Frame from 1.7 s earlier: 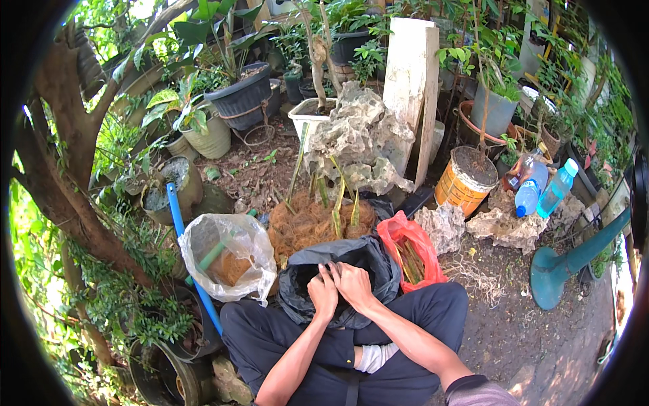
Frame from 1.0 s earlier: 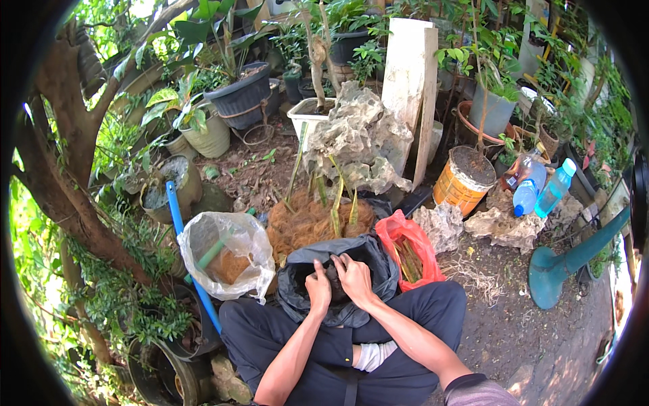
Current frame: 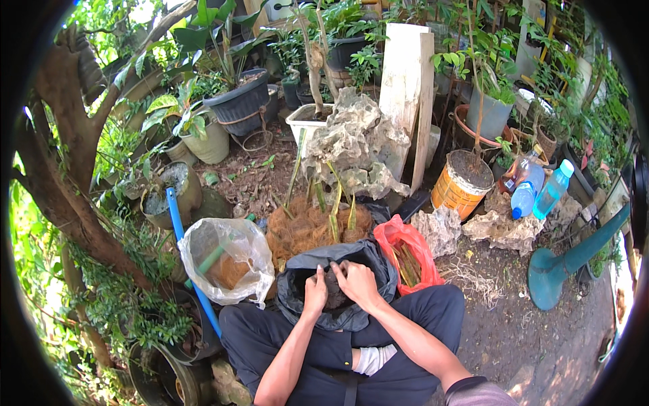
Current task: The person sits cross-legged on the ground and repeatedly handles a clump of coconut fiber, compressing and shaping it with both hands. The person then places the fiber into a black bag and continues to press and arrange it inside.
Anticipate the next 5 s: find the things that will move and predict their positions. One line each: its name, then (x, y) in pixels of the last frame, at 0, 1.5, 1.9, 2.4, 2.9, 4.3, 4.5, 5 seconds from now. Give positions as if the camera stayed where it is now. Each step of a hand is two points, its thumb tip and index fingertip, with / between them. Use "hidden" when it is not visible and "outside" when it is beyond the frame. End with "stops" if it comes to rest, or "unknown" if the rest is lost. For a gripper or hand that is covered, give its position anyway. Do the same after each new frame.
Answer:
left hand: (321, 267)/(330, 282) (302, 269)/(315, 278) (306, 273)/(320, 280) (303, 270)/(317, 278) (299, 269)/(313, 279) (308, 277)/(325, 279) (302, 280)/(323, 279) (299, 271)/(312, 276)
right hand: (335, 265)/(345, 271) (322, 278)/(332, 282) (328, 270)/(338, 278) (325, 275)/(336, 283) (324, 277)/(334, 284) (333, 269)/(341, 278) (325, 276)/(334, 281) (323, 275)/(334, 282)

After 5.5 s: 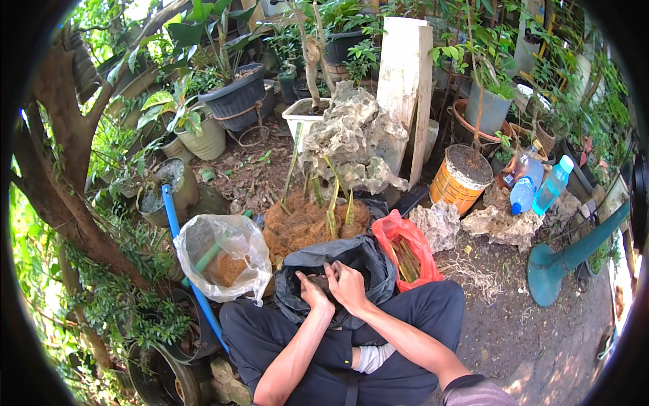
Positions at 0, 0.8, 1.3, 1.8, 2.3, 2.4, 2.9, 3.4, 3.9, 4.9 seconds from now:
left hand: (297, 271)/(314, 276) (306, 267)/(316, 268) (315, 266)/(323, 270) (316, 267)/(323, 276) (298, 268)/(317, 275) (292, 267)/(311, 271) (311, 265)/(325, 268) (301, 269)/(319, 270) (301, 268)/(322, 271) (307, 267)/(323, 275)

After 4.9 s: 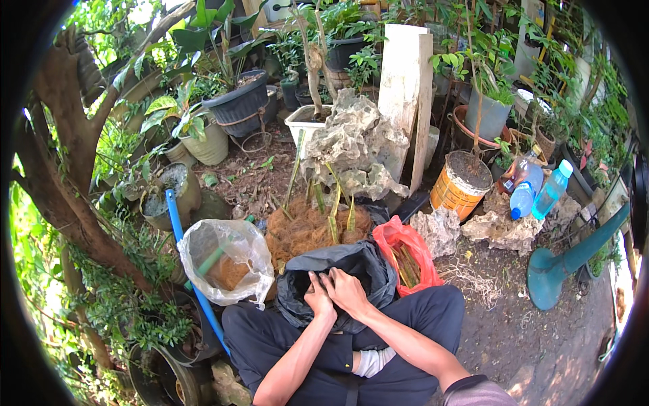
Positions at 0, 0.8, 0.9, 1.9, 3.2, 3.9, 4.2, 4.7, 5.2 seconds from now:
left hand: (309, 271)/(325, 280) (303, 279)/(323, 279) (304, 279)/(325, 278) (299, 278)/(318, 283) (301, 270)/(315, 280) (323, 270)/(331, 271) (327, 270)/(334, 274) (326, 272)/(333, 274) (313, 270)/(327, 275)
right hand: (322, 276)/(333, 278) (328, 276)/(336, 283) (330, 274)/(338, 282) (325, 278)/(331, 283) (329, 273)/(334, 274) (332, 268)/(339, 276) (338, 261)/(339, 271) (336, 263)/(337, 272) (331, 267)/(333, 274)

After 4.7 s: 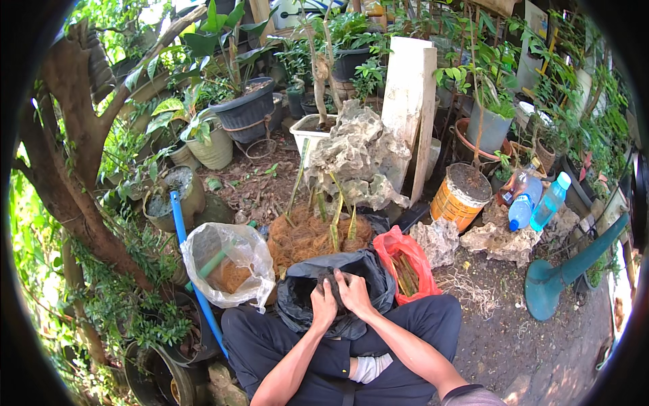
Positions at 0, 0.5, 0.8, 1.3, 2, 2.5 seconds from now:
left hand: (326, 279)/(333, 282) (314, 277)/(327, 282) (319, 278)/(327, 283) (311, 275)/(324, 281) stops
right hand: (337, 271)/(338, 279) (331, 274)/(333, 282) (326, 279)/(330, 277) (332, 274)/(331, 282) (329, 278)/(336, 283) (325, 281)/(337, 288)

